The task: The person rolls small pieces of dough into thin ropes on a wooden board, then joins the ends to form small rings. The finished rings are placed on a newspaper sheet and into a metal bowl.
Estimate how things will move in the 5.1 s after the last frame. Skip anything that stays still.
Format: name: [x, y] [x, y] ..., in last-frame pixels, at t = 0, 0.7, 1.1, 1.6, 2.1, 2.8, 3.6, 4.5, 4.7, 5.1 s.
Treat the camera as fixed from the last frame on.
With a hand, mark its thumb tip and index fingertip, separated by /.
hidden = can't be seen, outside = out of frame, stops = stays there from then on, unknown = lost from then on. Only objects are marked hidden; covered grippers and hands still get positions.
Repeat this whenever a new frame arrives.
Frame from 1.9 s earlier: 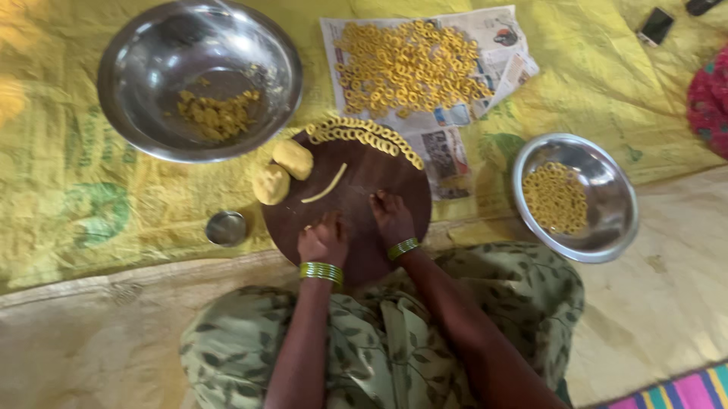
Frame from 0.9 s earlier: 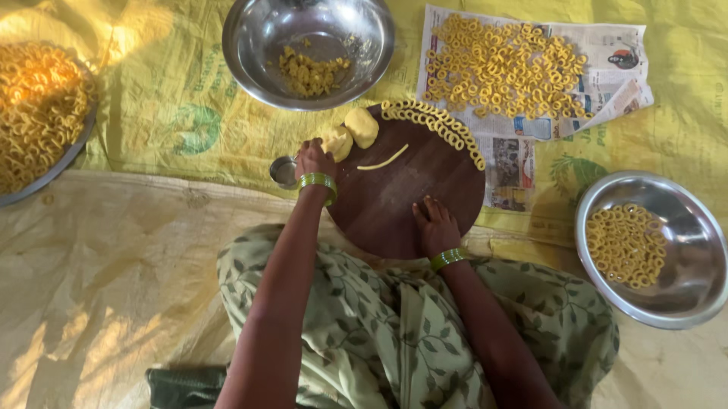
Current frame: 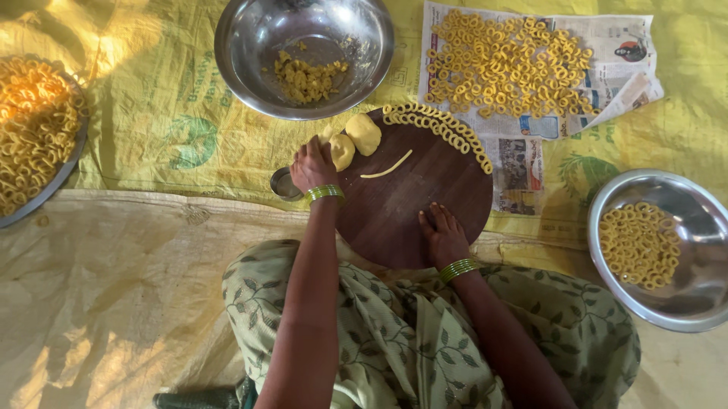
thin yellow dough rope: [390, 169] [390, 169] [390, 169] [398, 169] [394, 196] [422, 228] [403, 216] [388, 186] [386, 181] [367, 183]
left hand: [327, 146]/[318, 141] [354, 161]/[329, 145] [375, 183]/[368, 161] [379, 190]/[367, 182] [392, 217]/[392, 217] [395, 217]/[412, 229] [346, 189]/[343, 181] [339, 181]/[336, 169] [331, 187]/[330, 170] [330, 189]/[330, 171]
right hand: [430, 234]/[421, 213] [429, 230]/[421, 209] [430, 233]/[422, 214] [428, 231]/[423, 211] [427, 243]/[424, 228] [424, 237]/[424, 223] [439, 222]/[444, 209] [361, 238]/[365, 197] [372, 197]/[387, 156] [363, 223]/[373, 181]

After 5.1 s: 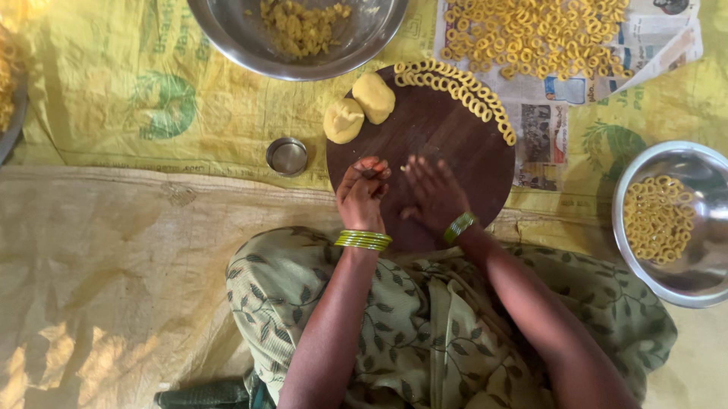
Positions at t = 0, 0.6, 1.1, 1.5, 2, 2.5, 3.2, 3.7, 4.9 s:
thin yellow dough rope: [405, 169] [428, 203] [442, 175] [414, 183] [455, 169] [435, 183] [424, 179] [447, 177] [453, 213]
left hand: [371, 183]/[372, 162] [365, 180]/[368, 161] [349, 163]/[362, 158] [351, 166]/[364, 162] [336, 172]/[332, 167] [354, 180]/[343, 172] [360, 184]/[347, 177] [396, 186]/[392, 177] [456, 216]/[451, 205]
right hand: [399, 214]/[411, 165] [443, 217]/[460, 177] [436, 190]/[456, 147] [416, 229]/[425, 185] [480, 180]/[499, 141] [438, 236]/[451, 196] [431, 185]/[434, 178] [465, 172]/[467, 166] [472, 223]/[467, 216]

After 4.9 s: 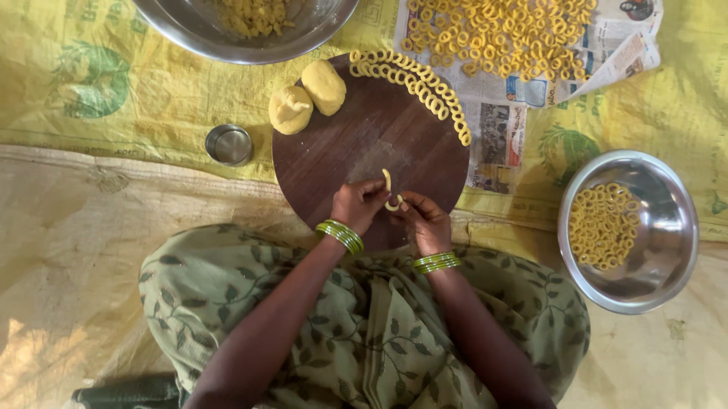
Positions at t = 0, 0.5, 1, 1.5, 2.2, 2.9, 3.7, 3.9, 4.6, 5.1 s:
thin yellow dough rope: [388, 191] [388, 196] [392, 203] [390, 207] [385, 206] [395, 162] stops
left hand: [387, 196]/[384, 183] [387, 190]/[371, 165] [388, 196]/[375, 164] [388, 199]/[376, 164] [383, 205]/[379, 155] [385, 194]/[368, 168] [388, 196]/[371, 168] [389, 196]/[369, 165] stops
right hand: [404, 204]/[402, 196] [400, 203]/[397, 195] [400, 206]/[396, 200] [397, 211]/[396, 206] [395, 210]/[389, 193] [401, 200]/[403, 183] [406, 196]/[404, 181] [401, 198]/[399, 189] [415, 189]/[410, 182] [417, 188]/[410, 181]

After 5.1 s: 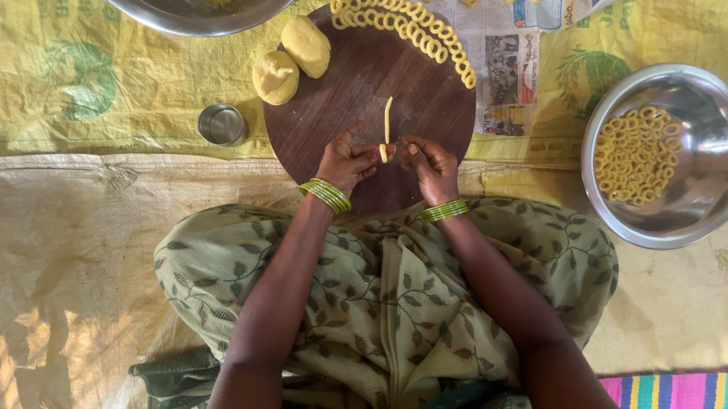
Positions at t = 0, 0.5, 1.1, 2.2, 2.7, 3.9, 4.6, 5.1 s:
thin yellow dough rope: [387, 119] [387, 119] [391, 122] [403, 164] [403, 158] [405, 156] [407, 168] [408, 167]
small yellow dough ring: [383, 153] [378, 147] [366, 158] stops
left hand: [377, 151]/[359, 123] [381, 152]/[342, 118] [357, 143]/[357, 134] [393, 155]/[391, 145] [391, 154]/[399, 139] [400, 159]/[403, 160] [399, 164]/[402, 165] [404, 168]/[399, 162]
right hand: [413, 146]/[406, 139] [416, 143]/[412, 134] [391, 147]/[386, 142] [416, 164]/[412, 155] [415, 159]/[410, 152] [414, 168]/[415, 144] [412, 166]/[407, 154] [413, 164]/[409, 155]

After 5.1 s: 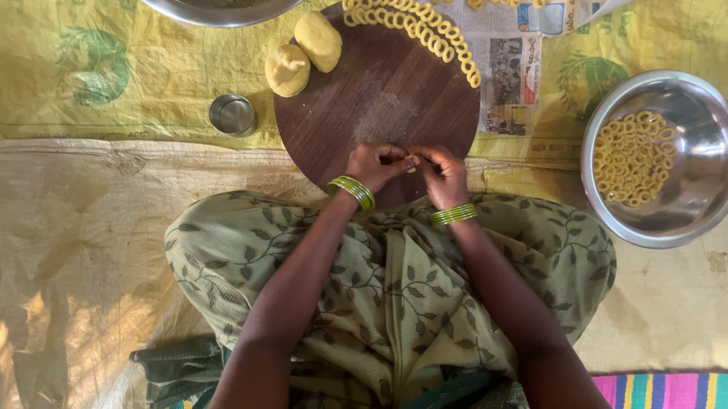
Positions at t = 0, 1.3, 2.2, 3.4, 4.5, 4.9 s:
thin yellow dough rope: [412, 162] [402, 138] [399, 138] [404, 163] [408, 133] [449, 57]
left hand: [409, 163]/[403, 158] [395, 142]/[391, 129] [396, 144]/[385, 111] [399, 157]/[387, 132] [388, 145]/[379, 107] [381, 131]/[367, 103]
right hand: [417, 160]/[413, 150] [432, 149]/[428, 140] [430, 148]/[427, 140] [412, 163]/[408, 150] [414, 136]/[415, 124] [442, 64]/[451, 44]

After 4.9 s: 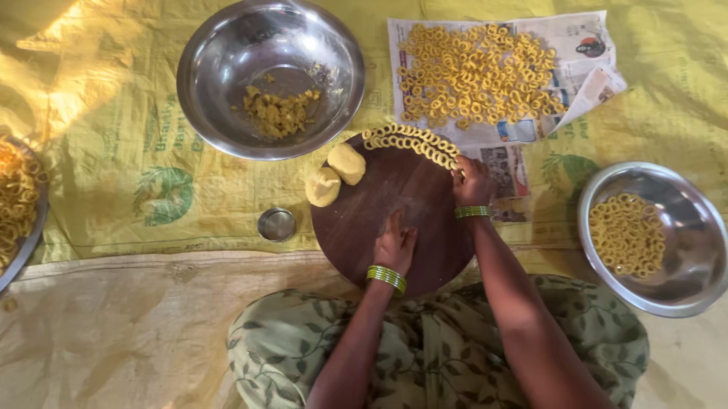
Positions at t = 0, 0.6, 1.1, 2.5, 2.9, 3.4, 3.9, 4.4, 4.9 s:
small yellow dough ring: [411, 246] [411, 246] [445, 187] [467, 169] [484, 169] stops
left hand: [414, 232]/[399, 210] [385, 207]/[382, 199] [384, 204]/[382, 197] [380, 204]/[379, 197] [358, 190]/[328, 169] [331, 197]/[310, 177] [335, 177]/[330, 163] [351, 173]/[352, 155] [301, 165]/[292, 159]
right hand: [454, 174]/[459, 160] [423, 235]/[422, 223] [450, 185]/[450, 184] [451, 181]/[447, 176] [427, 271]/[425, 254] [457, 298]/[455, 280] [480, 306]/[480, 294] [477, 295]/[475, 283] [473, 289]/[474, 278]

